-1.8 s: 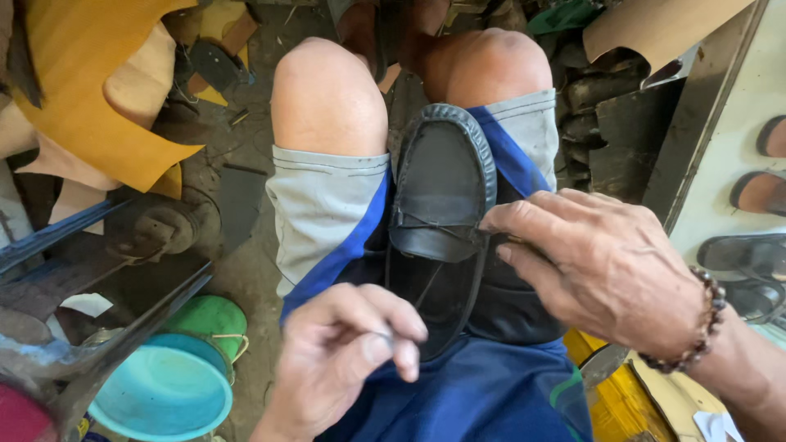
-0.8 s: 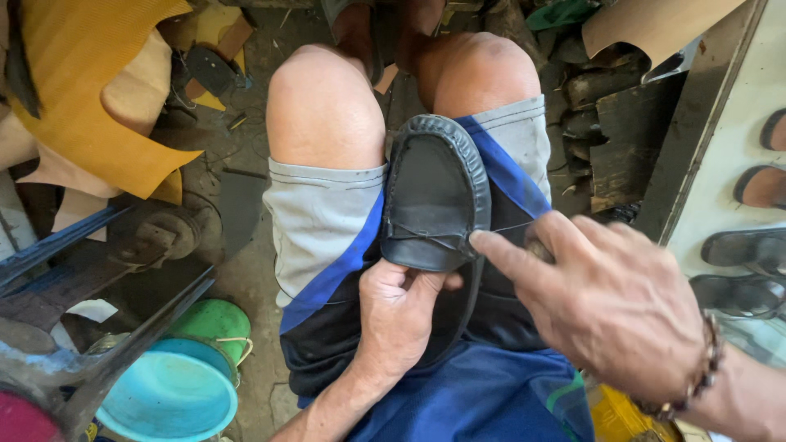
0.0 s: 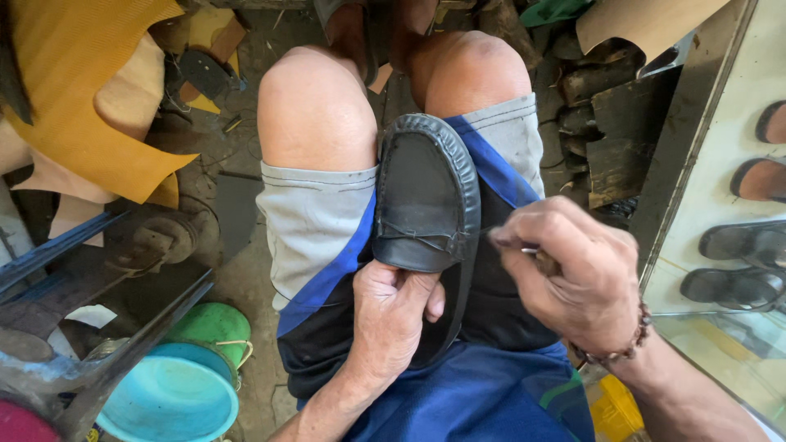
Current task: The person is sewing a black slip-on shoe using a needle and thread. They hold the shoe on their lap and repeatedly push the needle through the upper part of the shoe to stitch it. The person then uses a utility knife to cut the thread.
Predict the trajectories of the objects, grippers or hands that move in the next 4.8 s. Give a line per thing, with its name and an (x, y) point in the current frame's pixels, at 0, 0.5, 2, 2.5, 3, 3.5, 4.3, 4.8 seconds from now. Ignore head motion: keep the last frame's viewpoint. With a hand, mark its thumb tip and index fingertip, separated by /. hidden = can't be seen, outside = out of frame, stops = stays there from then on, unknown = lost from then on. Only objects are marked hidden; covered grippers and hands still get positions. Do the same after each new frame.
wooden-handled stitching awl: (543, 258) (553, 256) (528, 269) (526, 264) (544, 254) (527, 301) (504, 277) (493, 263)
thin black thread: (486, 231) (492, 236) (467, 255) (465, 253) (483, 243) (503, 231) (503, 231) (481, 247)
left hand: (441, 258)/(436, 294) (425, 287)/(448, 295) (426, 254)/(431, 277) (422, 290)/(443, 290) (412, 315)/(442, 290) (420, 284)/(440, 265) (432, 272)/(451, 268) (427, 256)/(443, 249)
right hand: (504, 233)/(507, 236) (527, 237)/(521, 226) (478, 265)/(476, 253) (475, 261)/(474, 252) (492, 252)/(488, 240) (493, 316)/(494, 263) (492, 297)/(470, 246) (465, 256)/(465, 237)

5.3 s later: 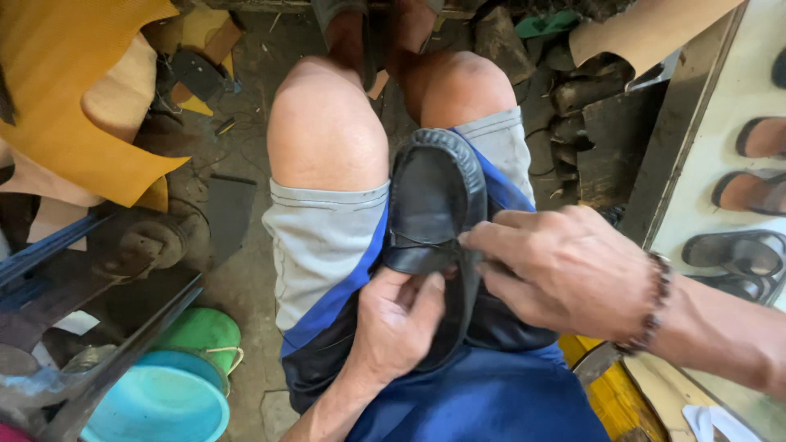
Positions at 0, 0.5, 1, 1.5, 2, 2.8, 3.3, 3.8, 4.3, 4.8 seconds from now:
wooden-handled stitching awl: (497, 263) (520, 262) (517, 271) (539, 278) (560, 283) (560, 270) (614, 313) (624, 257) (529, 281) (547, 273)
thin black thread: (476, 280) (450, 302) (472, 277) (491, 256) (507, 237) (500, 236) (509, 265) (514, 265) (477, 267) (495, 263)
left hand: (440, 280)/(449, 256) (433, 335)/(429, 316) (443, 279)/(455, 292) (452, 272)/(455, 264) (449, 271)/(448, 285) (445, 278)/(452, 297) (353, 351)/(378, 350) (326, 348)/(343, 313) (435, 310)/(450, 294) (433, 333)/(459, 295)
right hand: (479, 269)/(468, 245) (510, 273)/(513, 250) (496, 267)/(486, 245) (490, 266)/(481, 247) (531, 306)/(517, 247) (554, 248)/(533, 218) (603, 336)/(601, 339) (585, 259)/(603, 225) (484, 275)/(482, 269) (498, 276)/(499, 262)

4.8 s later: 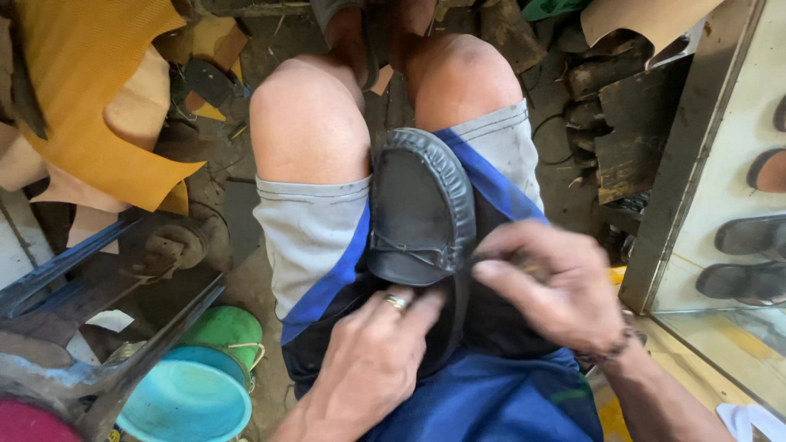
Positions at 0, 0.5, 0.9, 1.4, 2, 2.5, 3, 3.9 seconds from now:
wooden-handled stitching awl: (531, 266) (523, 299) (519, 289) (495, 271) (497, 262) (517, 259) (517, 266) (513, 272)
thin black thread: (473, 257) (491, 252) (491, 252) hidden hidden hidden (401, 327) hidden
left hand: (418, 330)/(443, 291) (416, 293)/(441, 277) (426, 277)/(447, 271) (412, 270)/(433, 269) (436, 292)/(440, 269) (393, 313)/(380, 279) (381, 370)/(377, 358) (437, 266)/(442, 263)
right hand: (480, 270)/(482, 256) (491, 316)/(489, 265) (490, 297)/(474, 261) (473, 277)/(445, 243) (466, 277)/(448, 249) (493, 268)/(481, 249) (493, 268)/(479, 248) (482, 272)/(465, 247)

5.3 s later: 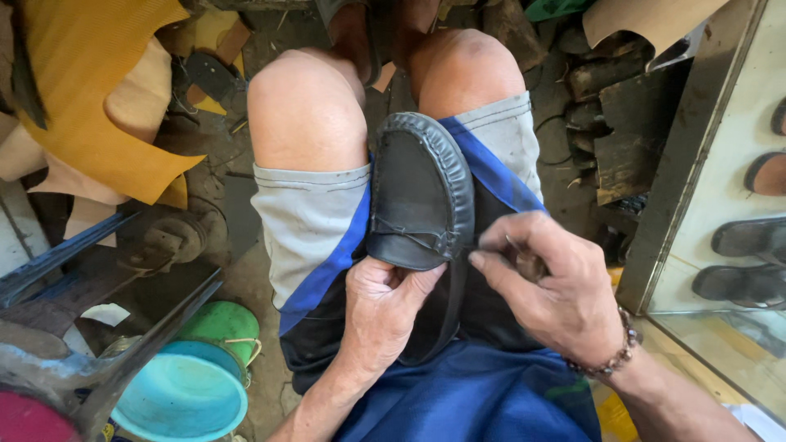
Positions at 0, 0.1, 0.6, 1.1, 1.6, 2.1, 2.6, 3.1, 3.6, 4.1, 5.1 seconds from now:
black slip-on shoe: (421, 233) (422, 233) (423, 232) (430, 241) (420, 237) (413, 250) (412, 231) (411, 238) (411, 236) (422, 234) (425, 235)
wooden-handled stitching awl: (528, 262) (541, 269) (540, 267) (693, 280) (539, 275) (487, 268) (568, 247) (508, 297) (503, 296) (555, 279) (532, 294)
thin black thread: hidden (482, 242) (482, 247) (524, 252) (519, 252) (510, 251) (496, 250) stops
left hand: (442, 262)/(442, 252) (444, 263)/(446, 250) (434, 277)/(428, 309) (275, 370)/(292, 351) (439, 285)/(447, 261) (423, 303)/(430, 305) (487, 312)/(455, 289) (427, 295)/(435, 284) (434, 305)/(440, 296) (420, 278)/(433, 254) (436, 279)/(443, 260)
right hand: (479, 258)/(491, 251) (519, 252)/(510, 257) (508, 261)/(508, 255) (692, 270)/(698, 275) (486, 278)/(487, 241) (455, 265)/(462, 259) (523, 235)/(528, 208) (457, 307)/(464, 282) (462, 305)/(463, 276) (540, 304)/(538, 229) (500, 308)/(493, 270)

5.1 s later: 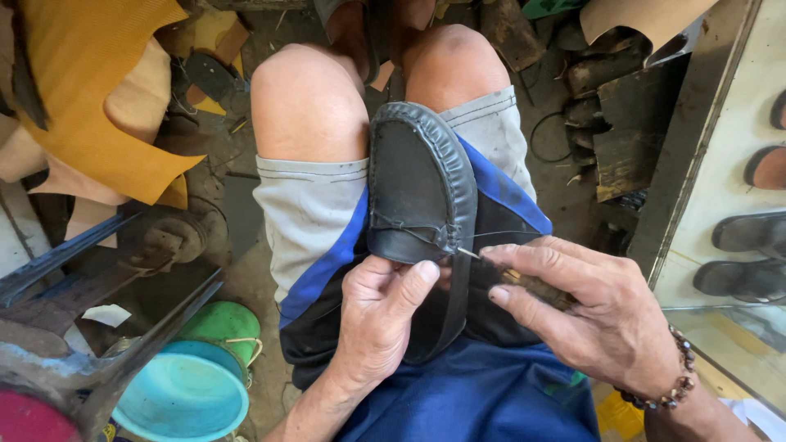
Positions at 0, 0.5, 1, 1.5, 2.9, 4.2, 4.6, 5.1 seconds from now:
black slip-on shoe: (422, 228) (424, 227) (426, 220) (429, 218) (433, 215) (449, 213) (440, 213) (439, 213)
wooden-handled stitching awl: (528, 281) (516, 271) (520, 243) (504, 224) (489, 225) hidden (493, 223) (494, 215)
left hand: (433, 268)/(439, 249) (448, 255)/(447, 250) (456, 246)/(449, 229) (447, 235)/(441, 217) (435, 221)/(433, 202) (436, 237)/(455, 236) (434, 237)/(450, 224) (435, 239)/(449, 227)
right hand: (496, 296)/(489, 258) (494, 287)/(479, 248) (493, 254)/(456, 224) (479, 238)/(461, 233) (464, 235)/(447, 220) (496, 255)/(469, 206) (469, 234)/(455, 211) (467, 233)/(454, 212)

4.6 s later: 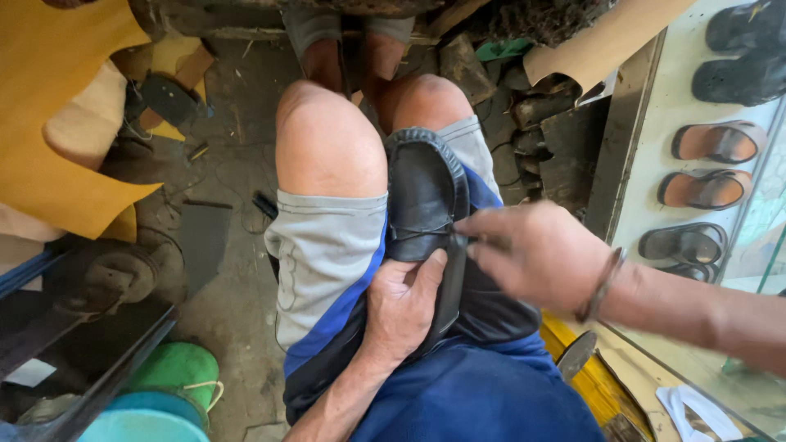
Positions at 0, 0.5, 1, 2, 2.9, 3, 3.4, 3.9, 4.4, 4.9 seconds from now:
black slip-on shoe: (426, 233) (425, 233) (425, 232) (426, 233) (426, 234) (425, 236) (438, 237) stops
wooden-handled stitching awl: (494, 242) (493, 235) (492, 228) (488, 228) (488, 235) (488, 236) (517, 246) (550, 266) (519, 259) (509, 246)
left hand: (438, 257)/(451, 244) (438, 258)/(449, 246) (440, 255)/(448, 253) (439, 257)/(447, 255) (438, 260)/(444, 248) (439, 262)/(444, 253) (440, 269)/(452, 260) (471, 260)/(460, 222) (462, 261)/(462, 244) (461, 252)/(454, 227)
right hand: (473, 252)/(457, 232) (473, 251)/(458, 233) (466, 245)/(455, 237) (464, 247)/(453, 233) (474, 259)/(451, 229) (463, 252)/(450, 238) (491, 264)/(472, 237) (527, 281)/(519, 255) (529, 283)/(508, 255) (507, 268)/(500, 248)

